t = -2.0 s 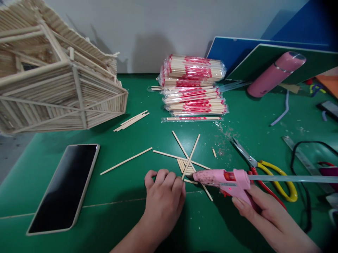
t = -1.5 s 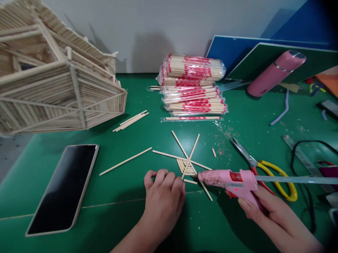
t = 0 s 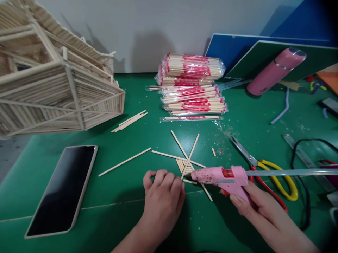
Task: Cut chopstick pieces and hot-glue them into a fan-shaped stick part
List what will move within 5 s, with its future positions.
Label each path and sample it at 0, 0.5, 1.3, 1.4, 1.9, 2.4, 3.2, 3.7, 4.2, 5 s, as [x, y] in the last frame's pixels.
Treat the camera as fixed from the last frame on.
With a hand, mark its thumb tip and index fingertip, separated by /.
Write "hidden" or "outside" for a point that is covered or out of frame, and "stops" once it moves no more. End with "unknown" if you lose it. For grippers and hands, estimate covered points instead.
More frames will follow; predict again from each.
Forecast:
pink hot glue gun: [226, 179] [225, 178] [226, 178] [225, 178] [226, 178] [226, 177] [237, 181] [231, 181] [228, 181] [230, 187]
right hand: [234, 199]/[223, 183] [233, 197]/[225, 188] [232, 199]/[225, 191] [231, 201]/[225, 192] [232, 197]/[226, 191] [232, 200]/[228, 194] [242, 206]/[233, 191] [237, 205]/[229, 189] [234, 205]/[225, 188] [235, 213]/[227, 198]

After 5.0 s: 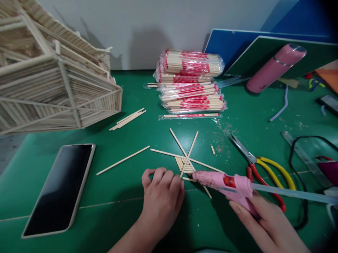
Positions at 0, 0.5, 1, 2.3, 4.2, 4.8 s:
pink hot glue gun: [229, 185] [233, 185] [227, 183] [237, 186] hidden [241, 174]
right hand: [234, 211]/[226, 195] [238, 210]/[231, 194] [232, 208]/[225, 197] [242, 210]/[237, 204] unknown

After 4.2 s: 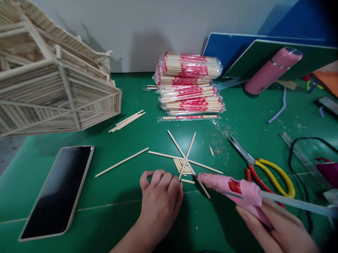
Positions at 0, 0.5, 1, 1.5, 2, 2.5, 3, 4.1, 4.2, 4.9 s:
pink hot glue gun: hidden [240, 176] [261, 150] [258, 150] [259, 140] [247, 133] [245, 136] stops
short cut chopstick piece: [187, 181] [187, 181] [191, 181] [191, 174] [188, 175] stops
left hand: [179, 183]/[179, 188] [180, 183]/[178, 188] [185, 184]/[188, 186] [185, 178]/[189, 180] [183, 184]/[180, 184] [177, 184]/[177, 192] [180, 181]/[178, 184] [182, 176]/[185, 171] [182, 176]/[185, 171] [184, 174]/[183, 159]

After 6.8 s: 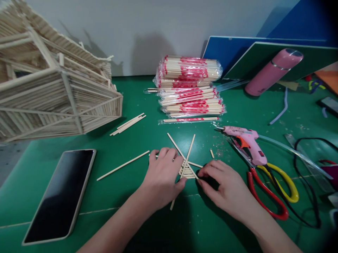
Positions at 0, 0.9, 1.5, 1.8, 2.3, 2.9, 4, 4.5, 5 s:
right hand: [203, 180]/[199, 179] [201, 179]/[198, 182] [201, 180]/[199, 184] [200, 180]/[199, 184] [197, 180]/[200, 183] stops

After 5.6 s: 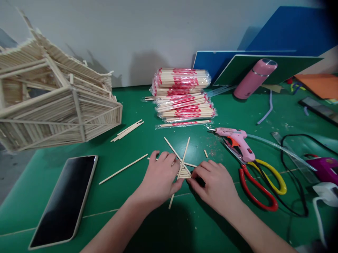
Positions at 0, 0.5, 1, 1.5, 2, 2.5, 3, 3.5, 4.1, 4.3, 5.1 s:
left hand: [183, 176]/[182, 167] [177, 179]/[186, 172] [179, 178]/[185, 172] [180, 179]/[185, 171] [179, 179]/[185, 171] [178, 177]/[185, 172] [179, 177]/[184, 173] [181, 178]/[187, 172] stops
right hand: [191, 177]/[196, 180] [191, 177]/[195, 180] [191, 177]/[195, 179] [192, 179]/[189, 173] [193, 180]/[186, 172] [192, 179]/[186, 174] stops

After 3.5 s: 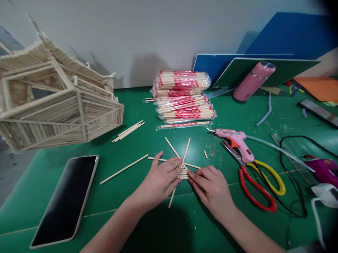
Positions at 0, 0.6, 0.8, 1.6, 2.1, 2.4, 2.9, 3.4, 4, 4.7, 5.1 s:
left hand: [181, 178]/[187, 172] [183, 178]/[189, 169] [182, 177]/[189, 170] [181, 178]/[189, 171] [179, 179]/[189, 173] [177, 179]/[188, 172] [178, 178]/[187, 172] [180, 179]/[187, 171] [179, 180]/[189, 167] [169, 169]/[174, 160] [130, 169]/[129, 168]

